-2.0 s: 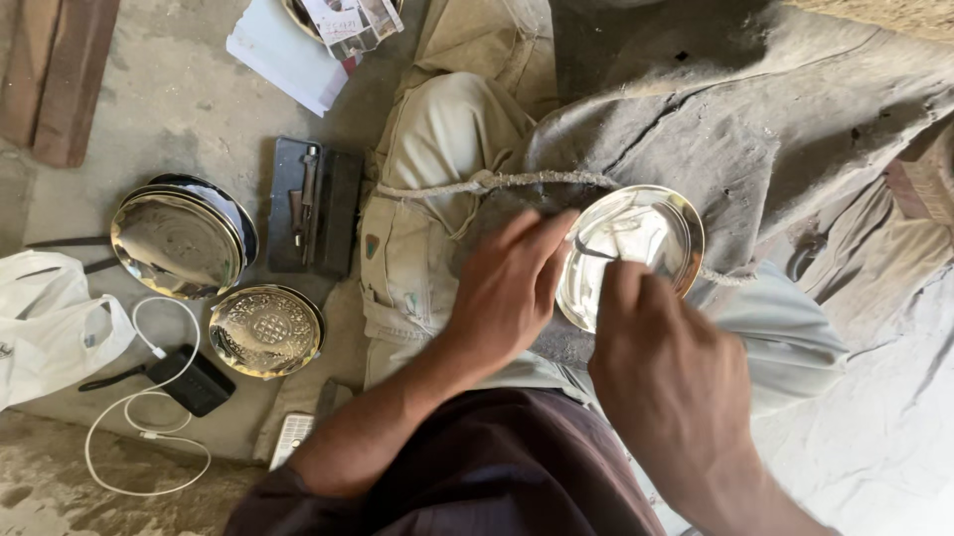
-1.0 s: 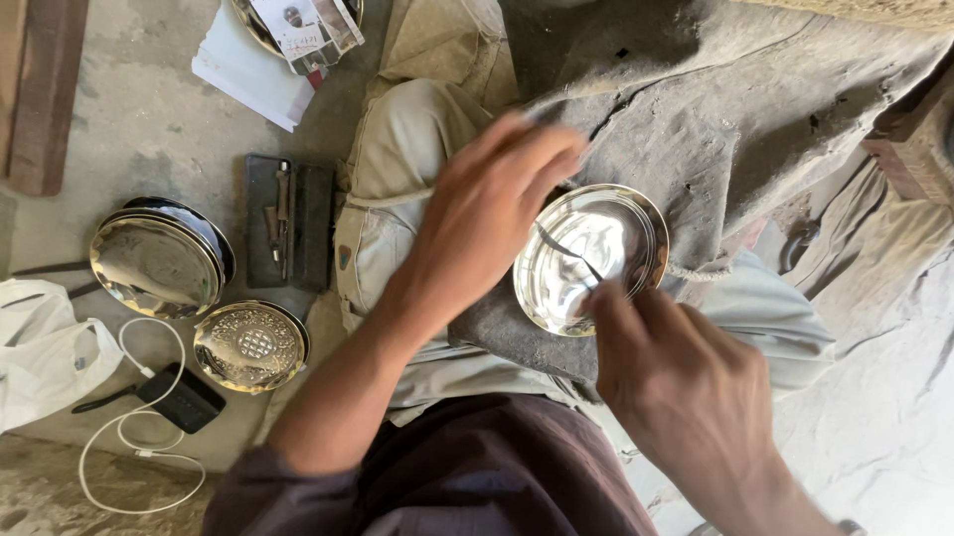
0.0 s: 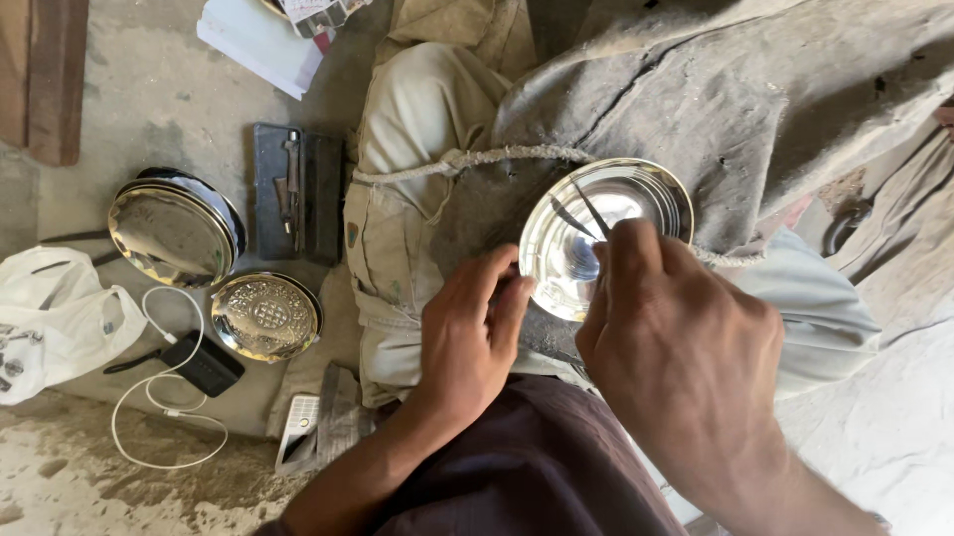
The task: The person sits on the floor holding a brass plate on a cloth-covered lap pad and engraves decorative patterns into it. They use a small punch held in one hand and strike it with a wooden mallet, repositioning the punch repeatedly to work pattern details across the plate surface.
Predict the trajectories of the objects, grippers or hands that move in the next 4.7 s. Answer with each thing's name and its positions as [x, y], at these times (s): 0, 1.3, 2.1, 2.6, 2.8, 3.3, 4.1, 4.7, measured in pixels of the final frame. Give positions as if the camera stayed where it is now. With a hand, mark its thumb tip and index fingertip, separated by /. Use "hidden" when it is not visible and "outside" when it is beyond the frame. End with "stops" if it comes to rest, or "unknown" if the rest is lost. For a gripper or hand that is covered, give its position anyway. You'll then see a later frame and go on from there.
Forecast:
plain shiny brass plate with concentric rings: [607, 241] [596, 225] [591, 230] [571, 234] [573, 235] [573, 234] [589, 232] [599, 227]
metal divider compass: [602, 231] [620, 249] [659, 260] [663, 233] [663, 234] [657, 233] [647, 252] [640, 264]
left hand: [526, 281]/[516, 251] [674, 105]/[688, 100] [532, 245]/[534, 228] [516, 255]/[529, 239] [516, 255]/[530, 240] [518, 256]/[530, 242] [511, 233]/[509, 201] [524, 272]/[508, 235]
right hand: [607, 264]/[635, 287] [623, 282]/[633, 270] [597, 259]/[611, 296] [582, 208]/[603, 277] [582, 207]/[588, 271] [576, 204]/[588, 272] [710, 236]/[643, 263] [653, 270]/[675, 241]

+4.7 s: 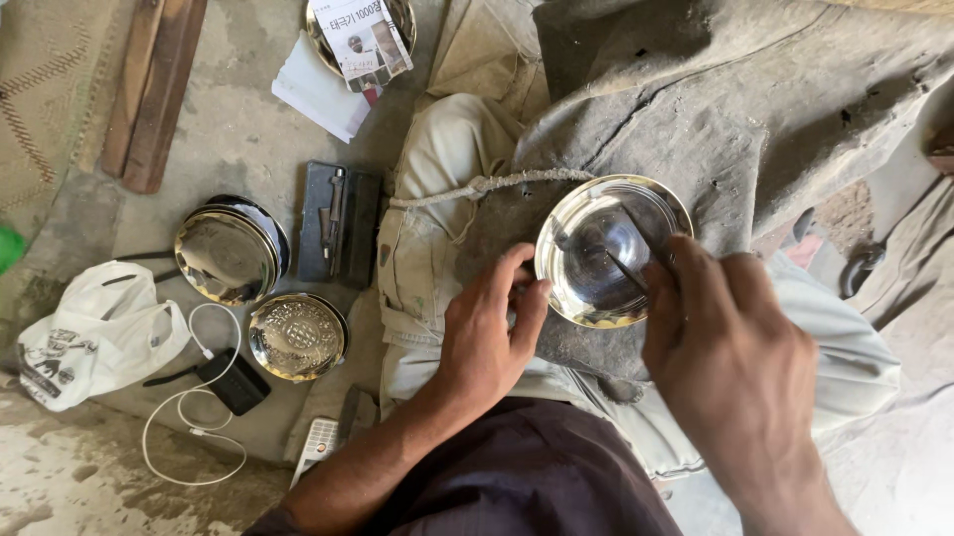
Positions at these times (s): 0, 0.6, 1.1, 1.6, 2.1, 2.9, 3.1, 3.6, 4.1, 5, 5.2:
metal divider compass: [650, 271] [641, 288] [603, 259] [631, 246] [661, 296] [649, 297] [656, 291] [874, 396] [794, 372] [819, 303] [718, 260]
ornately engraved brass plate: [297, 335] [297, 335] [297, 335] [297, 335] [297, 335] [297, 335] [297, 335] [297, 335] [293, 332] [654, 252] [644, 258]
left hand: [546, 286]/[531, 253] [630, 153]/[642, 129] [554, 263]/[554, 224] [553, 267]/[546, 246] [645, 141]/[666, 114] [667, 154]/[680, 146] [557, 192]/[563, 169] [487, 308]/[490, 284] [269, 332]/[252, 334] [595, 220]/[589, 207] [589, 228]/[582, 216]
right hand: [662, 275]/[681, 250] [634, 306]/[608, 291] [606, 288]/[601, 260] [647, 263]/[652, 283] [630, 300]/[617, 297] [674, 354]/[622, 334] [638, 327]/[616, 310] [886, 363]/[871, 340] [851, 339]/[830, 328] outside/[952, 368] [943, 254]/[823, 309]

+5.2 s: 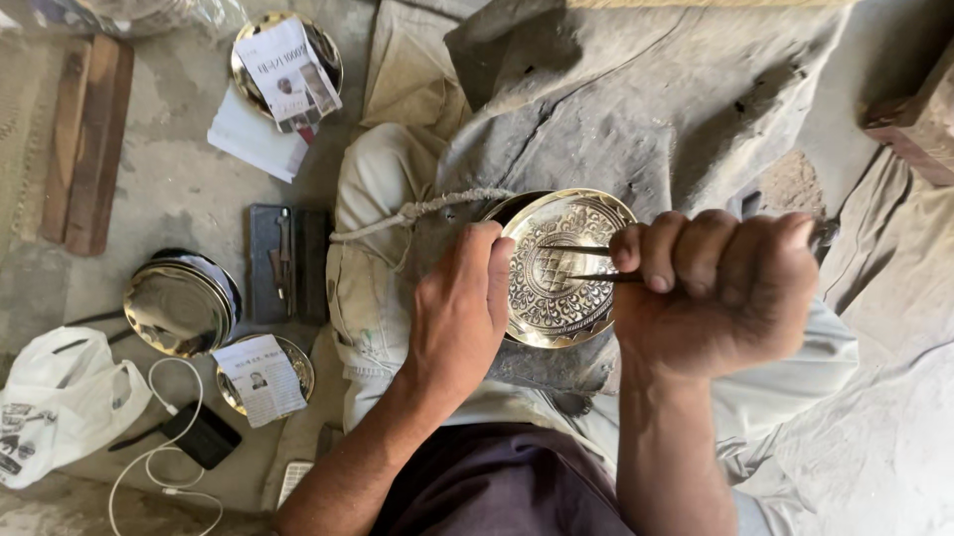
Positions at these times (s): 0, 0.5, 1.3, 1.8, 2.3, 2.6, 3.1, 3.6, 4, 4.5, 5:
metal divider compass: [626, 265] [597, 264] [592, 265] [576, 259] [559, 252] [563, 254] [560, 251] [563, 253] [570, 254] [757, 334] [646, 323]
ornately engraved brass plate: [569, 268] [568, 267] [569, 266] [566, 265] [567, 265] [568, 264] [567, 264] [568, 264] [564, 264] [196, 371] [305, 387]
left hand: [508, 245]/[500, 234] [505, 248]/[498, 238] [507, 249]/[497, 238] [505, 250]/[496, 237] [504, 251]/[495, 244] [506, 248]/[497, 243] [508, 249]/[498, 244] [507, 251]/[497, 244] [509, 244]/[501, 242] [121, 372]/[119, 369] [287, 347]/[303, 334]
right hand: [824, 237]/[733, 302] [767, 257]/[705, 303] [784, 260]/[704, 307] [744, 256]/[686, 293] [692, 247]/[653, 289] [695, 222]/[670, 291] [681, 202]/[670, 279] [685, 204]/[667, 260] [704, 221]/[666, 263] [836, 324]/[803, 301] [648, 350]/[671, 307]

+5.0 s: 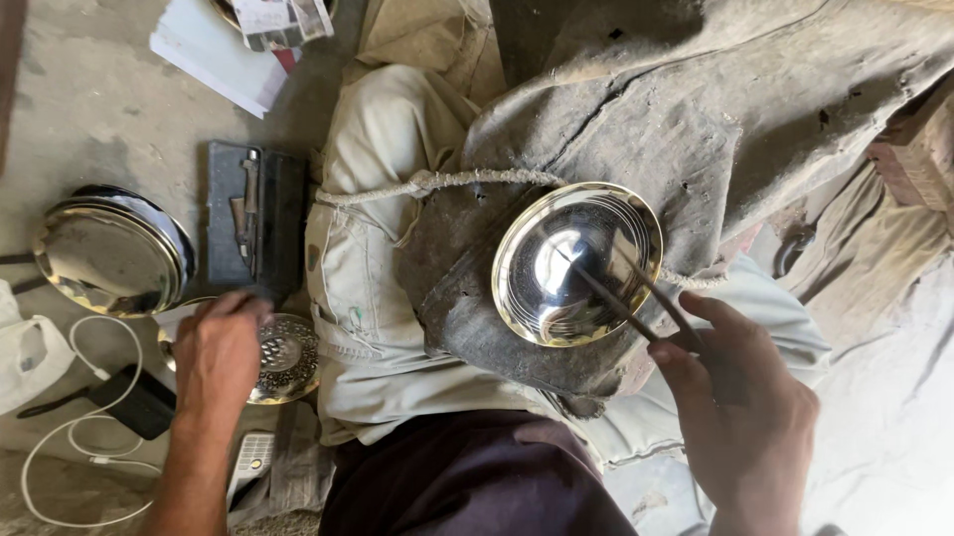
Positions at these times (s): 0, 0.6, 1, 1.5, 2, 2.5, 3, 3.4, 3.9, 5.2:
metal divider compass: [665, 328] [645, 331] [643, 332] [644, 332] [593, 286] [635, 298] [628, 302] [621, 302] [575, 277] [571, 268]
left hand: [251, 312]/[269, 298] [577, 290]/[559, 199] [575, 290]/[561, 201] [580, 290]/[562, 202] [523, 272]/[501, 227] [527, 274]/[514, 227] [528, 276]/[514, 230] [588, 291]/[585, 263] [532, 254]/[551, 219] [502, 273]/[497, 222]
right hand: [665, 356]/[693, 314] [651, 355]/[670, 318] [646, 354]/[665, 316] [645, 356]/[664, 320] [599, 324]/[604, 286] [687, 327]/[668, 308] [657, 334]/[612, 302] [652, 344]/[646, 319] [812, 369]/[665, 373] [684, 281]/[658, 337]

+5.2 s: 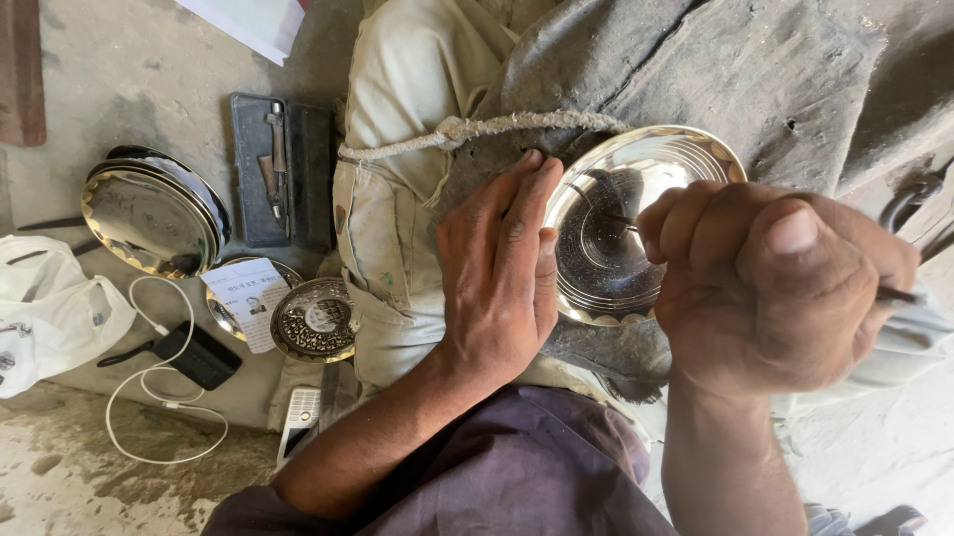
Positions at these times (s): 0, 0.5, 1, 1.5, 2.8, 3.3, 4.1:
metal divider compass: [638, 226] [723, 310] [666, 284] [684, 277] [627, 269] [763, 290] [645, 227]
left hand: [549, 231]/[544, 169] [560, 230]/[556, 161] [578, 232]/[566, 169] [581, 236]/[567, 174] [576, 226]/[591, 173] [628, 234]/[662, 207] [538, 227]/[539, 163]
right hand: [803, 246]/[749, 315] [739, 338]/[758, 301] [660, 334]/[648, 290] [723, 323]/[736, 302] [629, 309]/[633, 311] [699, 296]/[710, 280] [885, 215]/[771, 289]

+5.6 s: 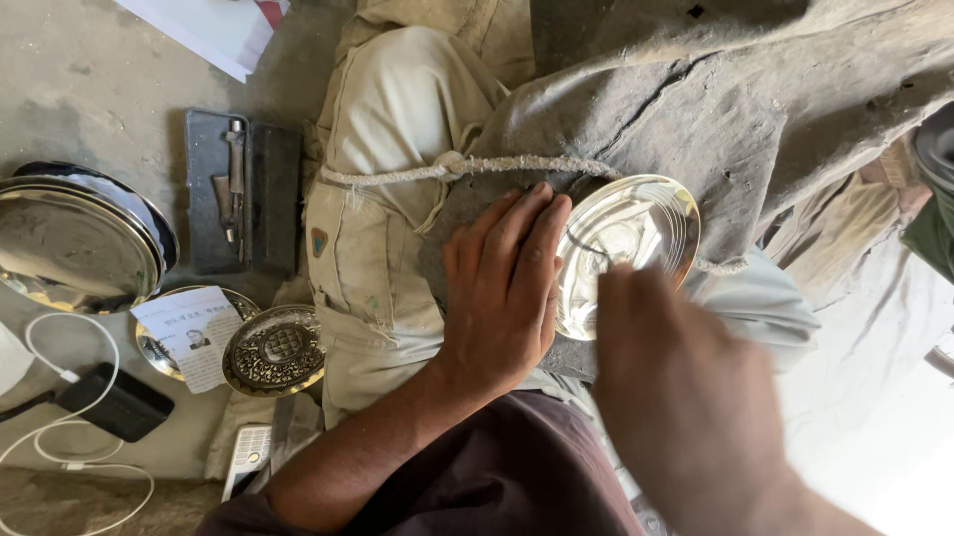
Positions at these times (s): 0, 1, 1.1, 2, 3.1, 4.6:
metal divider compass: [611, 265] [725, 304] [711, 313] [658, 294] [665, 333] [642, 265]
left hand: [556, 254]/[557, 199] [617, 290]/[599, 209] [627, 297]/[610, 204] [622, 277]/[609, 206] [625, 334]/[581, 213] [539, 240]/[542, 187]
right hand: [632, 322]/[632, 316] [752, 325]/[737, 264] [717, 354]/[717, 292] [691, 342]/[681, 308] [680, 339]/[665, 348] [838, 315]/[742, 335]

